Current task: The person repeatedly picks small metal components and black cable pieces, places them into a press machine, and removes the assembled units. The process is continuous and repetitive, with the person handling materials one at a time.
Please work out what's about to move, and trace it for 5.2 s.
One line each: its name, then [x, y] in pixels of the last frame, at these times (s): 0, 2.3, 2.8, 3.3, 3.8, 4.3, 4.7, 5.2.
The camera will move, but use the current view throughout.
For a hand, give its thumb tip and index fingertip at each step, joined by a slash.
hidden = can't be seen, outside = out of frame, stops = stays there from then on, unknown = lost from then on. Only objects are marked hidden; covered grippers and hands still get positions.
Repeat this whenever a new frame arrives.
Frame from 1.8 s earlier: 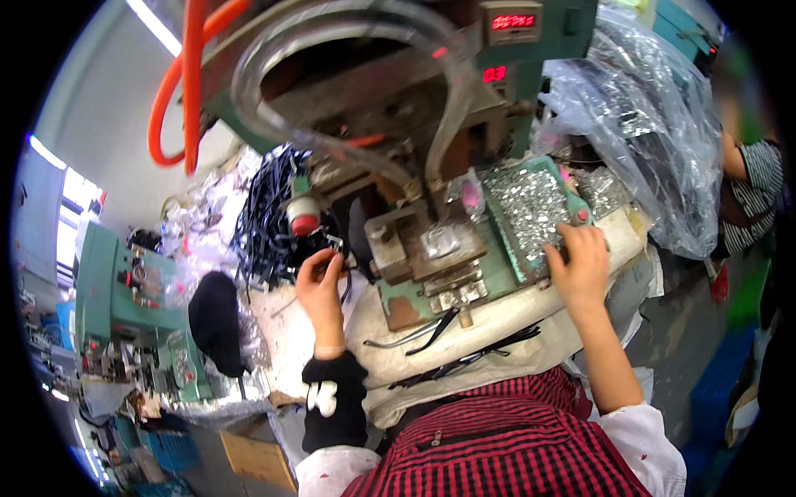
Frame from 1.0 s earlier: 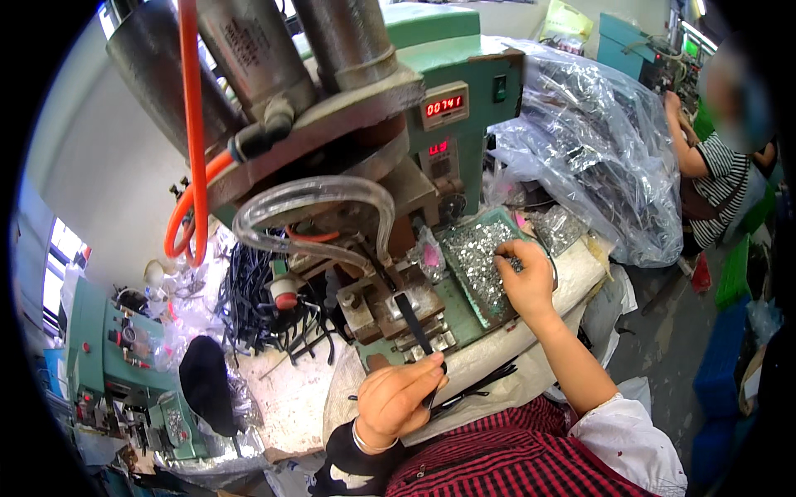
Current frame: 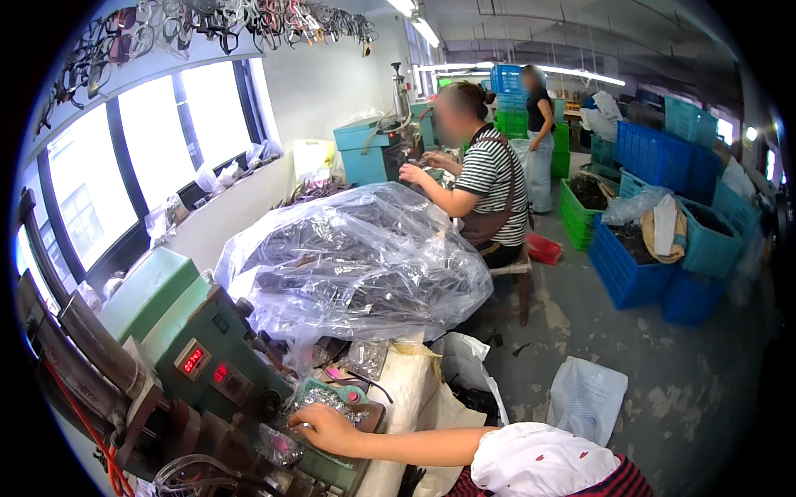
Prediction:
left hand: outside outside outside outside outside [313, 491]/[305, 494] outside outside
right hand: [298, 426]/[294, 421] [320, 421]/[321, 417] [352, 411]/[348, 406] [277, 464]/[270, 448] [311, 448]/[295, 431] [333, 402]/[334, 397] [337, 407]/[337, 402] [348, 407]/[344, 402]

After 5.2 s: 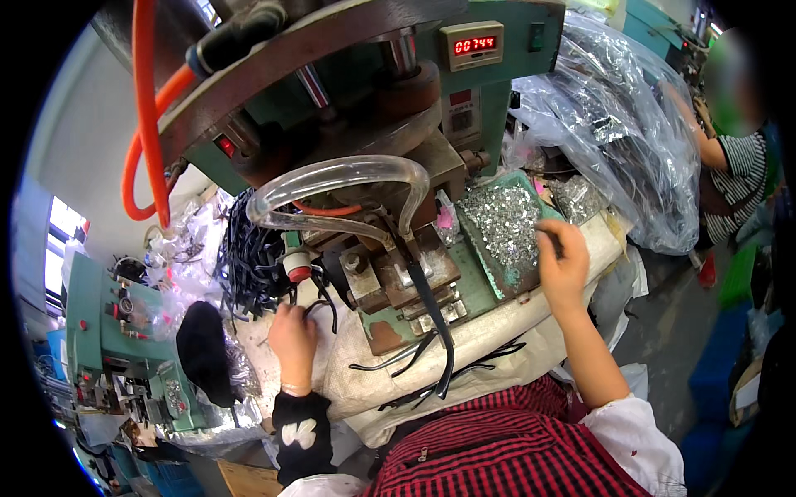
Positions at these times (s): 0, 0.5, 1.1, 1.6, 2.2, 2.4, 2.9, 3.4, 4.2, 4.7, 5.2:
black eyeglass temple arm: hidden [295, 308] [431, 335] [440, 327] [433, 323] [433, 323] [433, 323] hidden hidden hidden hidden
black eyeglass temple arm: hidden hidden hidden hidden hidden hidden [283, 318] [316, 341] [445, 323] [444, 330] [444, 338]
left hand: [305, 319]/[302, 316] [307, 301]/[313, 302] [439, 332]/[436, 327] [440, 325]/[442, 319] [283, 319]/[282, 314] [294, 319]/[292, 316] [299, 312]/[294, 301] [305, 322]/[304, 316] [455, 321]/[455, 322] [449, 319]/[445, 316] [305, 316]/[312, 303]
right hand: [538, 236]/[539, 228] [424, 254]/[429, 233] [461, 250]/[451, 224] [510, 226]/[513, 221] [495, 221]/[495, 210] [508, 254]/[505, 246] [422, 251]/[429, 219] [407, 268]/[418, 218] [534, 265]/[547, 242] [470, 244]/[469, 229] [478, 219]/[483, 213]

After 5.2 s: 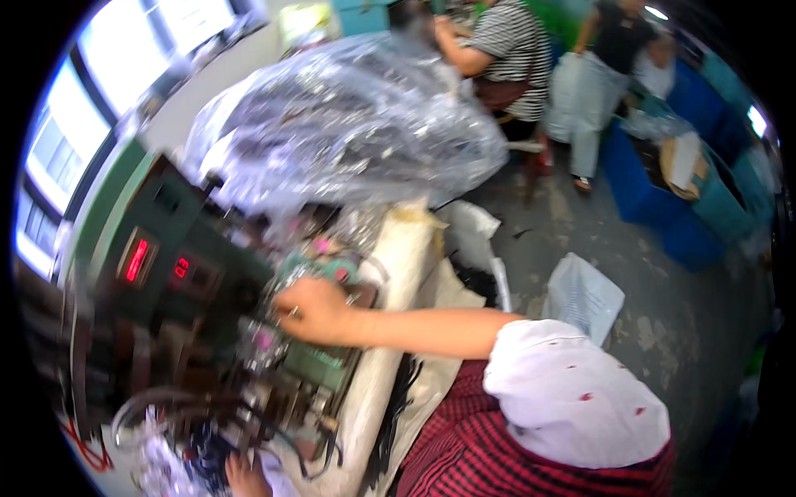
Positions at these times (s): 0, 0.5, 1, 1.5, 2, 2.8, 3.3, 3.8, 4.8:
black eyeglass temple arm: hidden hidden [230, 459] [283, 408] hidden hidden hidden hidden hidden
black eyeglass temple arm: hidden hidden hidden hidden hidden hidden hidden [203, 496] [287, 427]
left hand: [258, 461]/[254, 449] [271, 449]/[269, 442] [230, 460]/[228, 456] [293, 411]/[291, 417] [295, 414]/[287, 417] [296, 414]/[287, 402] [256, 419]/[255, 403] [203, 481]/[203, 472] [302, 411]/[290, 413]
right hand: [286, 317]/[287, 309] [322, 330]/[312, 325] [247, 391]/[230, 363] [329, 299]/[324, 291] [298, 302]/[303, 301] [298, 309]/[297, 304] [302, 306]/[301, 301] [251, 387]/[239, 370] [323, 305]/[325, 297]

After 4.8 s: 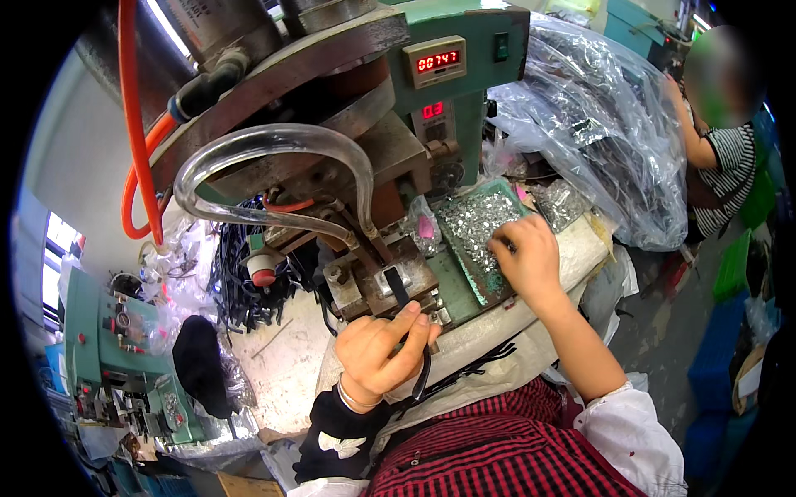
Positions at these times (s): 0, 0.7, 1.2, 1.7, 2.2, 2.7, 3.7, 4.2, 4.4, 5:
black eyeglass temple arm: hidden hidden [279, 339] [257, 390] stops
black eyeglass temple arm: hidden hidden hidden [313, 295] [312, 314] [280, 303] [422, 334] stops
left hand: [429, 322]/[428, 319] [308, 327]/[306, 323] [281, 357]/[277, 359] [305, 321]/[310, 306] [316, 312]/[309, 319] [249, 309]/[258, 286] [426, 329]/[428, 322] [425, 333]/[423, 324] [324, 367]/[319, 359] [300, 315]/[304, 307]
right hand: [498, 242]/[506, 238] [493, 240]/[494, 239] [542, 253]/[539, 244] [408, 258]/[411, 230] [402, 291]/[403, 240] [391, 275]/[404, 231] [505, 240]/[509, 230] [489, 238]/[499, 229] [503, 232]/[503, 226] [527, 253]/[526, 241]

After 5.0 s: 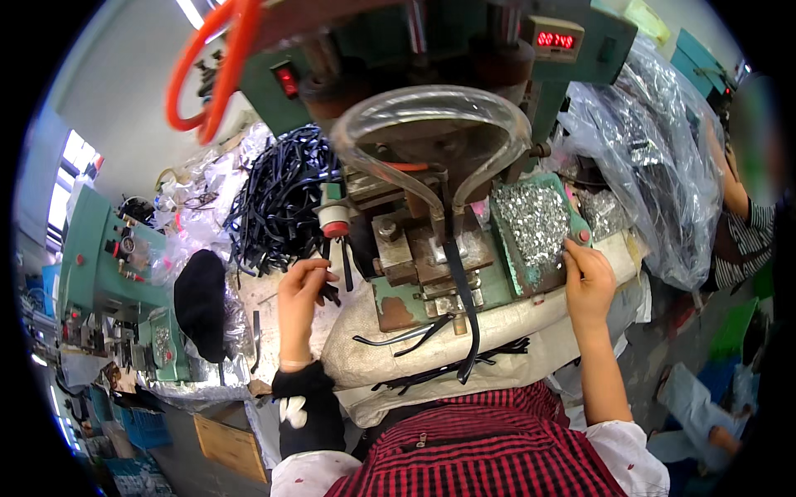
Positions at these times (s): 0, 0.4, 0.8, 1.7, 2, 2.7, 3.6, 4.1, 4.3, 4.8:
black eyeglass temple arm: [325, 263] [285, 294] [282, 234] [449, 302] [448, 305] [458, 304] [465, 310] hidden hidden hidden
black eyeglass temple arm: hidden hidden hidden hidden hidden [312, 254] [280, 279] [452, 308] [427, 318] [437, 310]
left hand: [319, 269]/[324, 262] [279, 288]/[289, 279] [300, 221]/[307, 208] [465, 305]/[469, 298] [467, 312]/[474, 307] [327, 253]/[324, 252] [290, 255]/[298, 242] [474, 304]/[477, 301] [453, 303]/[457, 298] [335, 250]/[330, 249]
right hand: [567, 253]/[569, 241] [556, 238]/[555, 226] [452, 238]/[460, 199] [545, 236]/[550, 223] [543, 222]/[547, 219] [532, 215]/[531, 203] [449, 234]/[465, 195] [545, 235]/[553, 232] [533, 221]/[535, 214] [532, 232]/[535, 221]

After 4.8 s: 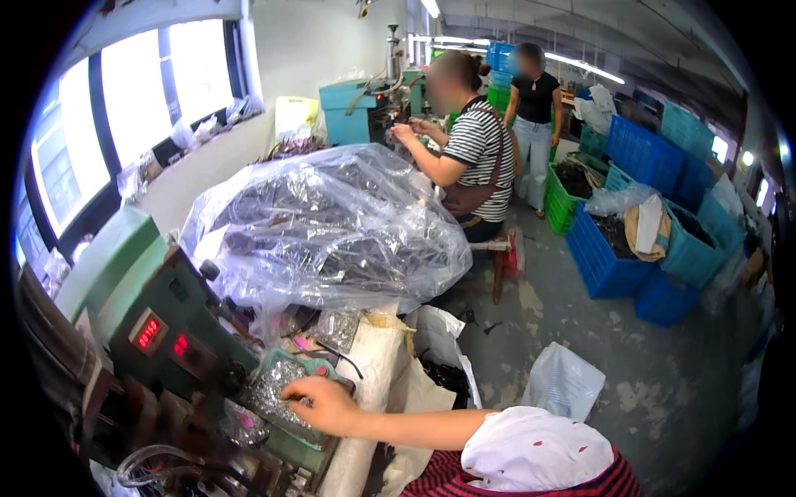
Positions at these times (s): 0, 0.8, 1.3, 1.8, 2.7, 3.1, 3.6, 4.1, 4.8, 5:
black eyeglass temple arm: hidden hidden hidden hidden hidden hidden outside [283, 489] [288, 482] [288, 482]
left hand: outside outside outside [277, 489]/[277, 488] outside outside/[206, 493] outside/[162, 493] [286, 484]/[279, 483] outside outside
right hand: [291, 403]/[286, 394] [242, 452]/[231, 433] [250, 478]/[225, 446] [283, 394]/[283, 386] [286, 404]/[281, 396] [242, 445]/[234, 437] [232, 460]/[220, 436] [304, 393]/[301, 385] [280, 396]/[274, 391] [285, 403]/[279, 398]

